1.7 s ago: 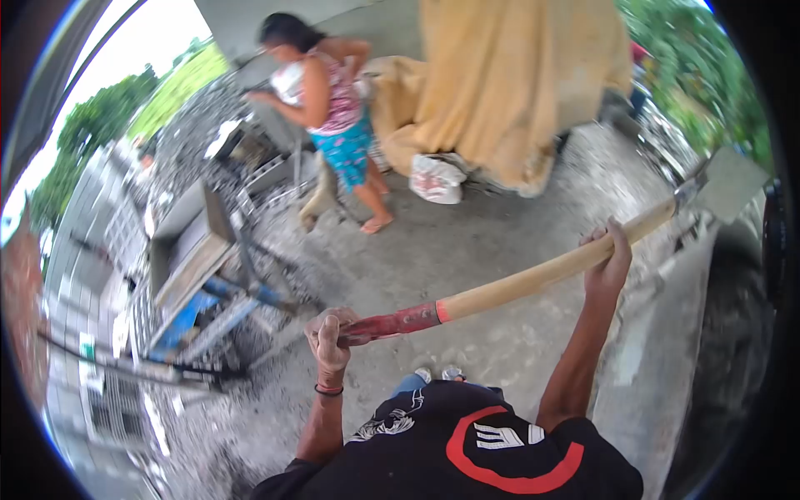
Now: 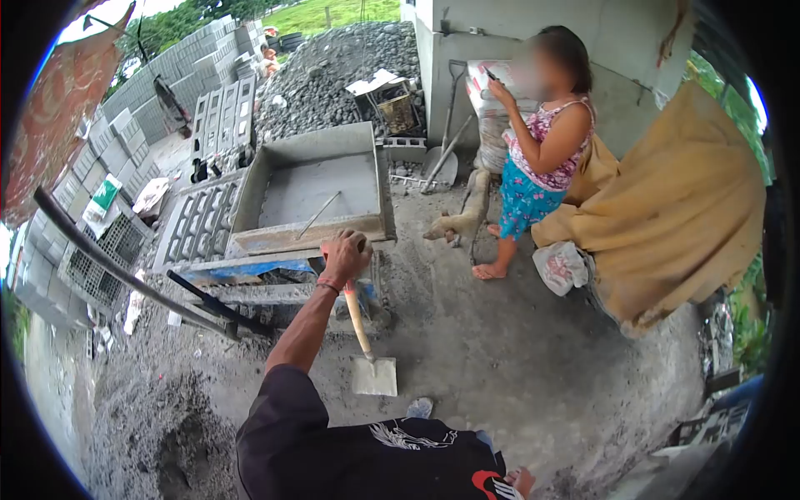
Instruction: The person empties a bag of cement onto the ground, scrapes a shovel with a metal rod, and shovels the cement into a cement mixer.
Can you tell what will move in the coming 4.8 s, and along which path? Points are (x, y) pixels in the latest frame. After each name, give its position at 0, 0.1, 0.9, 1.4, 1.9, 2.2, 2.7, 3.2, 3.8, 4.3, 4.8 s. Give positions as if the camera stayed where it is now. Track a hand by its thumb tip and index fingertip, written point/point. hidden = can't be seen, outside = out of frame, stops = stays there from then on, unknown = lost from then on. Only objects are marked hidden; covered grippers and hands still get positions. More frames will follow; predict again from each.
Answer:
left hand: (369, 245)/(362, 246) (368, 233)/(363, 235) (379, 179)/(370, 190) (381, 180)/(369, 190) (379, 182)/(367, 191) (378, 182)/(367, 192) (378, 181)/(369, 192) (377, 179)/(368, 190) (377, 177)/(366, 188) (369, 191)/(365, 187) (383, 188)/(370, 189)
right hand: (506, 476)/(512, 470) (505, 480)/(513, 473) (542, 425)/(540, 427) (542, 422)/(539, 425) (547, 425)/(542, 427) (546, 427)/(544, 429) (538, 427)/(534, 431) (547, 413)/(543, 416) (534, 391)/(532, 395) (555, 406)/(551, 410) (560, 417)/(554, 422)

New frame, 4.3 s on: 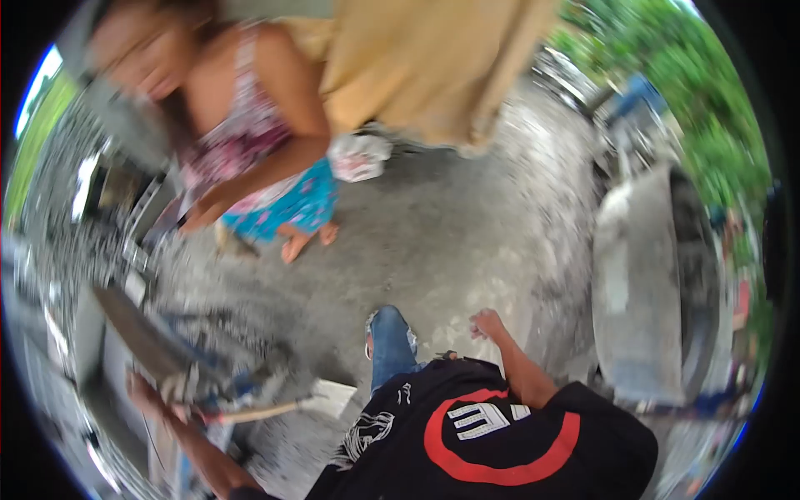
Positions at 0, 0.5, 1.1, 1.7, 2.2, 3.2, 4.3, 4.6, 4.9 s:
left hand: (137, 369)/(133, 365) (137, 355)/(136, 359) (121, 365)/(127, 367) (381, 299)/(382, 306) (426, 268)/(425, 275) (391, 296)/(383, 299) (564, 158)/(563, 158) (541, 180)/(538, 180) (445, 242)/(442, 245)
right hand: (472, 316)/(473, 320) (488, 317)/(486, 323) (487, 276)/(488, 282) (536, 290)/(534, 295) (550, 299)/(546, 302) (531, 268)/(529, 272) (589, 211)/(568, 212) (596, 210)/(584, 214) (562, 338)/(558, 341)

